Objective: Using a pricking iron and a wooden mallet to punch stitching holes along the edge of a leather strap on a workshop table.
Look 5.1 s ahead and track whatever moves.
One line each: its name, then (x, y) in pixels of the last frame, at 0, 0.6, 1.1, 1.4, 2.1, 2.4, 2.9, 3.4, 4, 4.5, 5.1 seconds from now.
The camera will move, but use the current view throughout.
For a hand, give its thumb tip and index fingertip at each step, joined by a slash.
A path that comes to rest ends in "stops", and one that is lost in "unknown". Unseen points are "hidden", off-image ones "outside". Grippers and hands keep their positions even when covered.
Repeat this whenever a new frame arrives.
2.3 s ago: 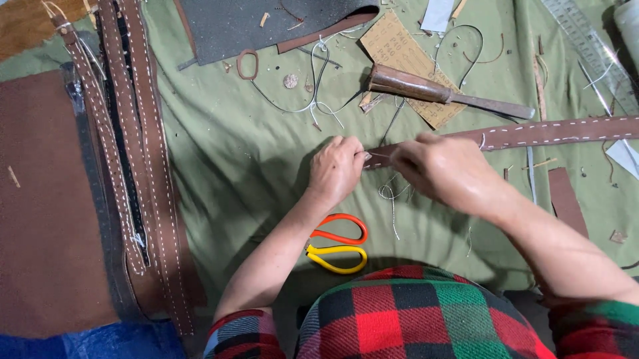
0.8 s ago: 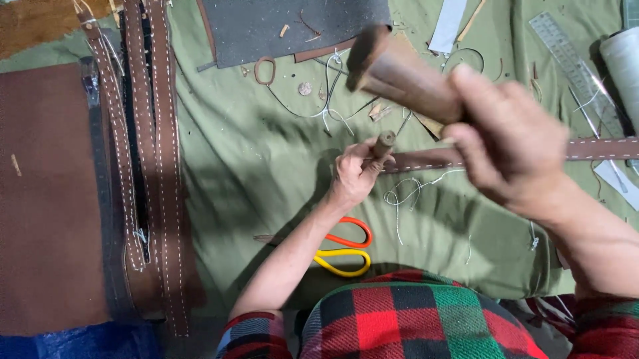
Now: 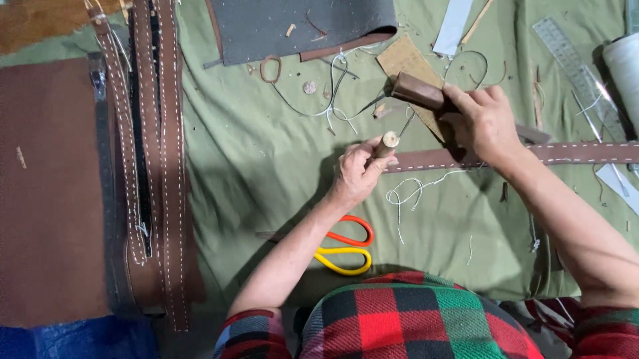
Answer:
awl with pale wooden handle: (385, 146) (416, 169) (421, 179) (417, 179) (416, 184) (418, 193) (413, 193) (414, 204) (412, 189) (417, 202) (413, 195)
brown leather strap with white stitching: (529, 155) (499, 155) (499, 156) (499, 154) stops
left hand: (397, 157)/(389, 142) (373, 163)/(372, 157) (376, 168)/(371, 161) (377, 167)/(371, 166) (378, 168)/(369, 166) (380, 171)/(371, 167) stops
right hand: (452, 115)/(444, 87) (418, 175)/(422, 167) (427, 187)/(420, 173) (426, 202)/(419, 179) (426, 199)/(421, 180) (433, 199)/(421, 194) (409, 206)/(415, 192) (421, 194)/(404, 210) (413, 206)/(413, 181) (424, 195)/(408, 205) (406, 211)/(413, 186)

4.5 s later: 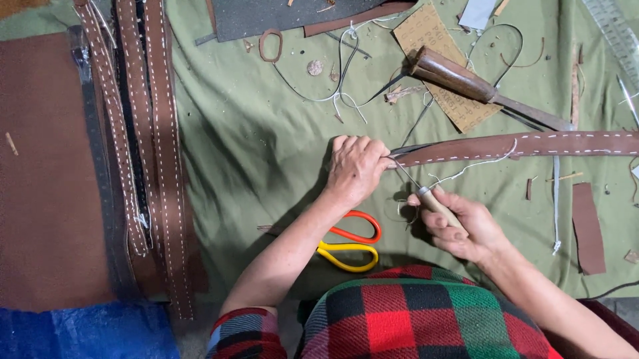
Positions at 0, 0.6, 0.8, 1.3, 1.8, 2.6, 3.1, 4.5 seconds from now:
awl with pale wooden handle: (428, 197) (424, 188) (420, 193) (422, 197) (429, 193) (430, 189) (424, 190) (445, 195)
left hand: (393, 164)/(382, 158) (394, 165)/(382, 158) (394, 163)/(382, 158) (394, 162)/(382, 158) (393, 163)/(382, 159) (392, 165)/(384, 158) (391, 159)/(389, 153) (384, 155)/(383, 143)
right hand: (437, 191)/(419, 201) (416, 204)/(424, 178) (417, 195)/(413, 205) (428, 188)/(412, 204) (443, 189)/(428, 191) (425, 204)/(431, 176) (425, 196)/(421, 189) (445, 204)/(445, 188)

